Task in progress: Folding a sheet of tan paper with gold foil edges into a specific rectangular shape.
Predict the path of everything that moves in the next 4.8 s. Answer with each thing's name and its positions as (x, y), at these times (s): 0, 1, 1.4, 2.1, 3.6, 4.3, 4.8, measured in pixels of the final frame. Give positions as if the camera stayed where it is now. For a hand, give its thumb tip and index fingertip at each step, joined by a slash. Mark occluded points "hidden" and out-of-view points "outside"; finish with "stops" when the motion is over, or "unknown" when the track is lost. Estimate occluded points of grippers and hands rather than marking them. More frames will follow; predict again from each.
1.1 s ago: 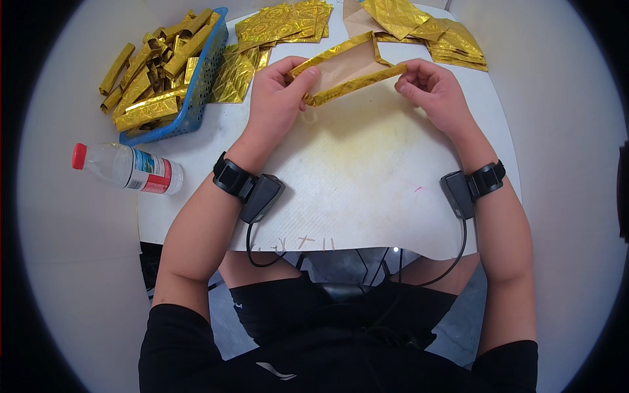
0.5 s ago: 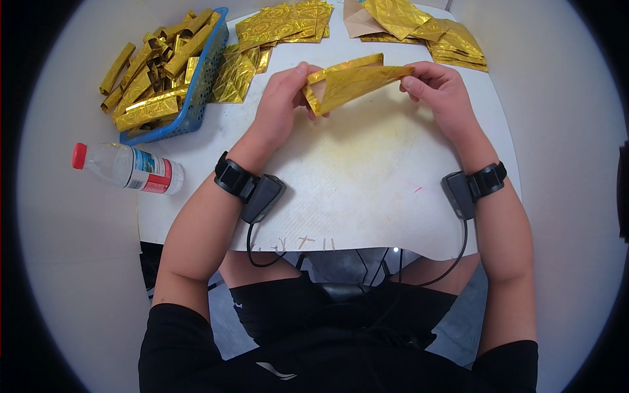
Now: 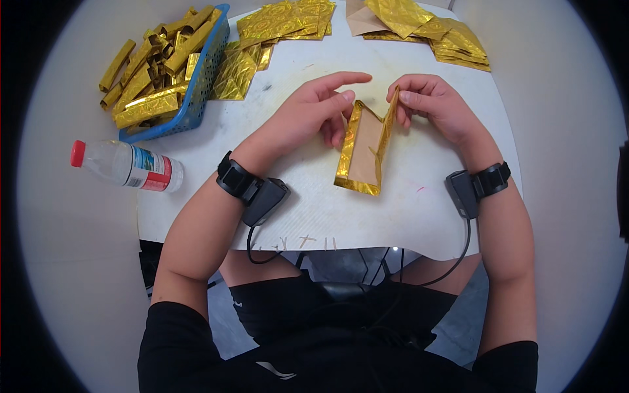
tan paper sheet with gold foil edges: (367, 145) (392, 156) (380, 155) (401, 153) (365, 78) (366, 81) (365, 72)
left hand: (354, 95)/(370, 90) (358, 116)/(369, 115) (355, 120)/(370, 107) (354, 122)/(367, 114) (327, 93)/(328, 82) (331, 99)/(328, 94) (330, 88)/(326, 85)
right hand: (398, 94)/(387, 100) (396, 99)/(387, 105) (398, 108)/(391, 109) (403, 113)/(397, 112) (402, 98)/(401, 93) (400, 95)/(404, 96) (396, 85)/(405, 88)

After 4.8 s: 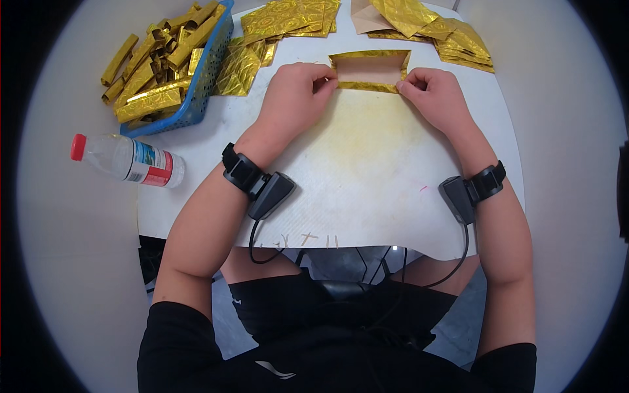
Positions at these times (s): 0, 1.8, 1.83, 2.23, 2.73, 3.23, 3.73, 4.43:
tan paper sheet with gold foil edges: (369, 71) (376, 75) (376, 76) (374, 79) (374, 79) (370, 78) (359, 84) (364, 89)
left hand: (333, 86)/(329, 82) (341, 88)/(349, 82) (342, 88)/(349, 82) (347, 96)/(345, 90) (342, 87)/(340, 83) (339, 84)/(335, 82) (323, 90)/(321, 90) (356, 112)/(337, 71)
right hand: (400, 84)/(409, 87) (405, 96)/(405, 89) (405, 95)/(405, 89) (404, 97)/(409, 95) (406, 90)/(406, 87) (405, 87)/(406, 85) (394, 97)/(393, 93) (382, 139)/(379, 134)

